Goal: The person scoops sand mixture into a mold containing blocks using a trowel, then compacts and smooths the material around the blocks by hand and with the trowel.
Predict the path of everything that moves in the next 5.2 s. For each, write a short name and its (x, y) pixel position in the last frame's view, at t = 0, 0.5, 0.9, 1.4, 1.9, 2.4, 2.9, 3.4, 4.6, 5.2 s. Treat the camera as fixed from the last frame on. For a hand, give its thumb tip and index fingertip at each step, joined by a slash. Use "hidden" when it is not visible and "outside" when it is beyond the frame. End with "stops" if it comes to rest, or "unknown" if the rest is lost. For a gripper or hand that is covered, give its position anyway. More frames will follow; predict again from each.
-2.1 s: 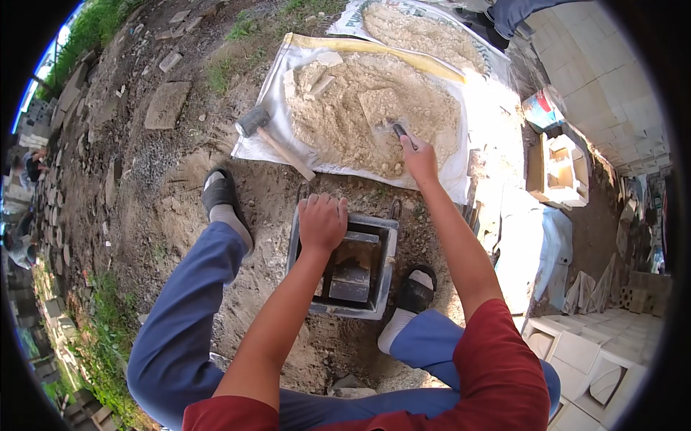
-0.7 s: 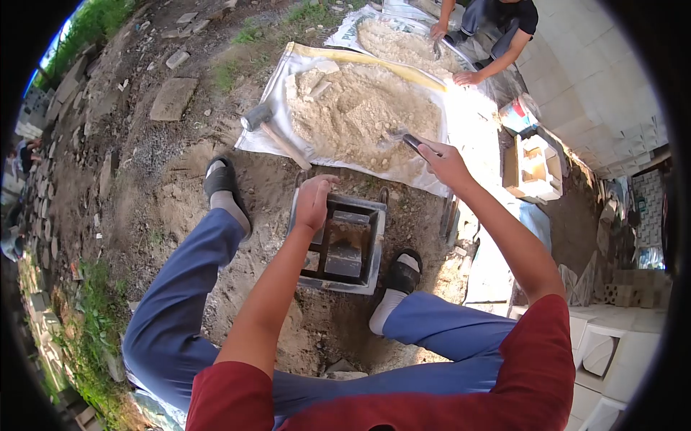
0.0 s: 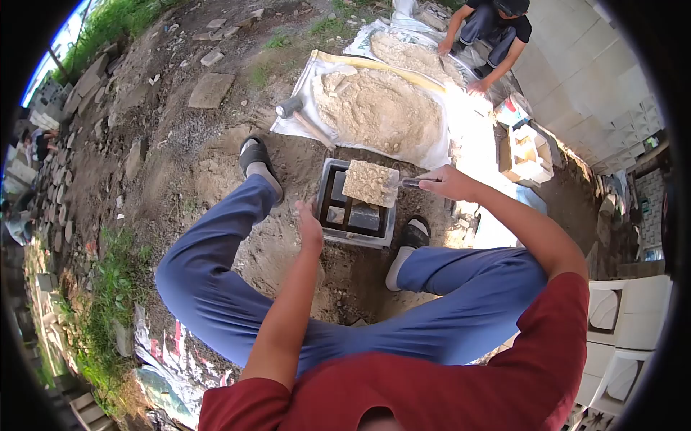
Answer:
square-bladed metal trowel with dark handle: (384, 184) (372, 198) (359, 206) (355, 202) (357, 201) (365, 199) (377, 182) (393, 174) (399, 174) (403, 171)
left hand: (299, 199)/(316, 195) (306, 216)/(311, 204) (307, 200)/(315, 186) (319, 202)/(322, 186) (325, 200)/(329, 184) (324, 200)/(326, 185) (349, 213)/(339, 191) (347, 216)/(334, 193) (360, 226)/(353, 199) (382, 241)/(380, 215)
right hand: (421, 185)/(415, 181) (401, 189)/(397, 186) (381, 193)/(380, 194) (368, 190)/(382, 195) (365, 192)/(389, 194) (370, 191)/(392, 194) (388, 178)/(400, 178) (404, 170)/(417, 168) (410, 171)/(422, 171) (416, 170)/(428, 169)

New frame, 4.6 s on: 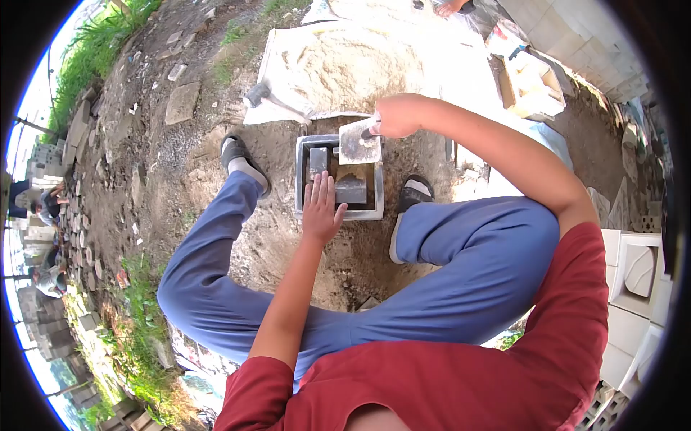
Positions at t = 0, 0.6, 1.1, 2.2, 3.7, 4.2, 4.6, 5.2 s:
square-bladed metal trowel with dark handle: (363, 139) (367, 135) (375, 134) (324, 121) (316, 160) (308, 170) stops
left hand: (344, 203)/(329, 175) (370, 215)/(362, 187) (317, 177)/(303, 159) (286, 187)/(294, 183) (271, 198)/(297, 188) stops
right hand: (373, 134)/(392, 128) (380, 130)/(399, 125) (390, 131)/(410, 127) (354, 125)/(349, 120) (326, 149)/(328, 146) (323, 166)/(324, 161) stops

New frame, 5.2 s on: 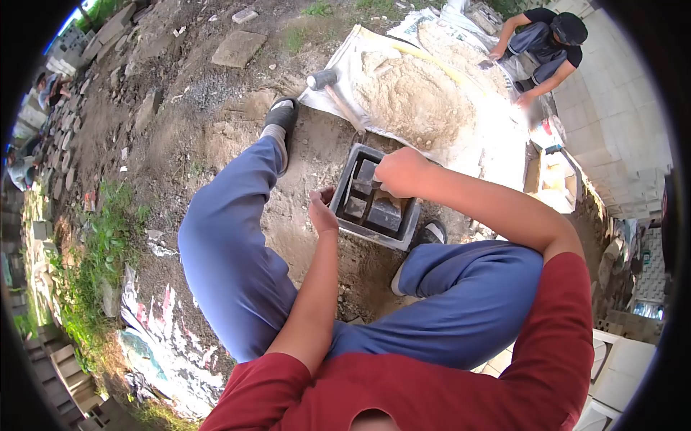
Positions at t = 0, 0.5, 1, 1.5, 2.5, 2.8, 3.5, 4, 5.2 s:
square-bladed metal trowel with dark handle: (375, 185) (379, 175) (385, 154) (414, 203) (399, 204) (397, 199) (399, 198) (404, 198) (454, 119)
left hand: (309, 191)/(331, 187) (309, 189)/(332, 187) (311, 188)/(331, 187) (322, 187)/(332, 189) (322, 188)/(331, 191) (322, 187)/(331, 191) (324, 187)/(331, 190) (329, 187)/(327, 191) (383, 158)/(375, 141)
right hand: (393, 185)/(395, 183) (401, 172)/(401, 170) (413, 170)/(423, 167) (439, 223)/(445, 231) (408, 249)/(410, 248) (399, 231)/(402, 239) (397, 239)/(404, 236) (411, 233)/(415, 233) (459, 131)/(456, 138)

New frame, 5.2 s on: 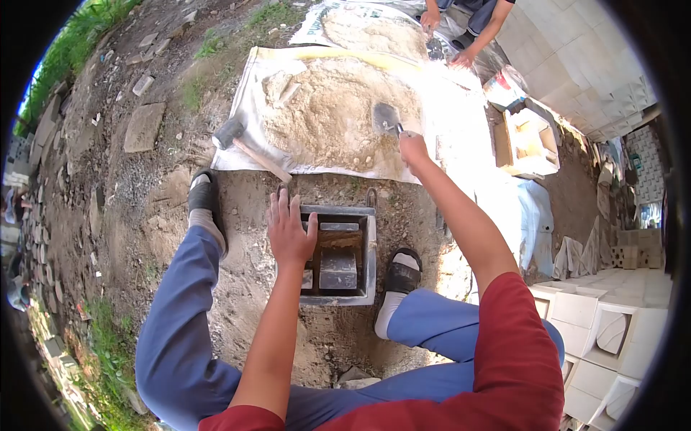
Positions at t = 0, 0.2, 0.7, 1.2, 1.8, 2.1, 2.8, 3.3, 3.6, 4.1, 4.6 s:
square-bladed metal trowel with dark handle: (389, 122) (375, 111) (322, 110) (364, 149) (342, 145) (337, 135) (345, 116) (349, 121) (349, 125) (363, 169) (355, 274)
right hand: (399, 134)/(398, 142) (379, 122)/(379, 131) (332, 116)/(338, 120) (382, 152)/(385, 156) (353, 153)/(355, 156) (345, 140)/(347, 142) (360, 132)/(361, 134) (363, 136)/(365, 135) (366, 139)/(368, 136) (398, 194)/(396, 184) (398, 299)/(398, 300)

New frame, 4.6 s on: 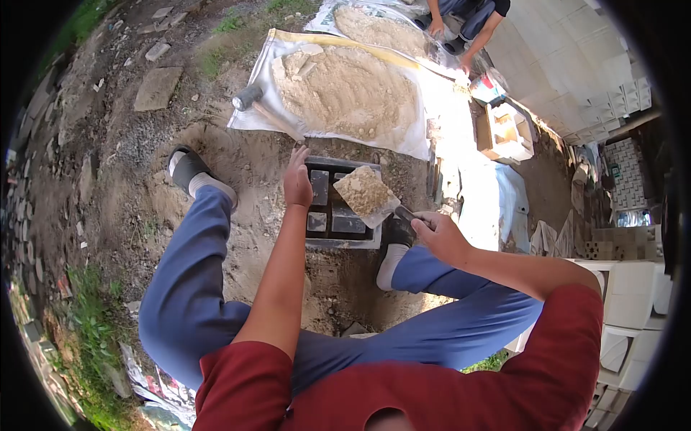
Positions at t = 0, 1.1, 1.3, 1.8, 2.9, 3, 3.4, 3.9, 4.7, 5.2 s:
left hand: (301, 164)/(306, 148) (368, 240)/(324, 208) (372, 240)/(327, 209) (369, 234)/(325, 208) (367, 235)/(326, 207) (368, 237)/(326, 205) (367, 237)/(331, 190) stops
right hand: (415, 220)/(411, 226) (402, 181)/(409, 164) (399, 185)/(402, 162) (374, 182)/(376, 157) (375, 188)/(379, 162) (377, 186)/(381, 160) (377, 182)/(384, 157) stops

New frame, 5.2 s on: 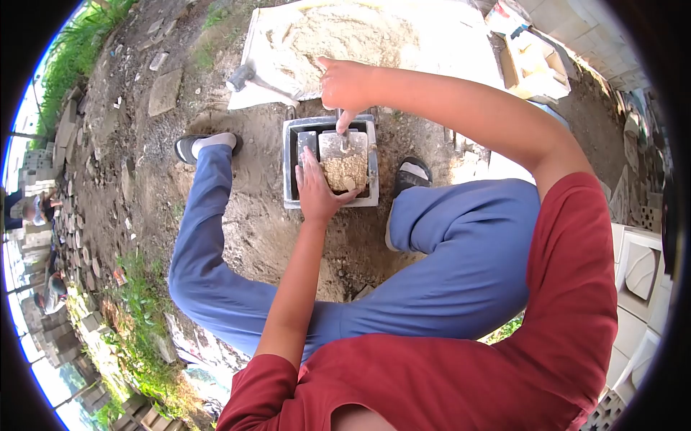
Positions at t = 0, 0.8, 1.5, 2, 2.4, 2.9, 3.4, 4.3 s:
right hand: (345, 133)/(350, 103) (348, 126)/(352, 99) (346, 129)/(350, 101) (345, 130)/(349, 102) (347, 134)/(352, 105) (349, 127)/(353, 98) (350, 124)/(351, 94) (364, 119)/(366, 93)

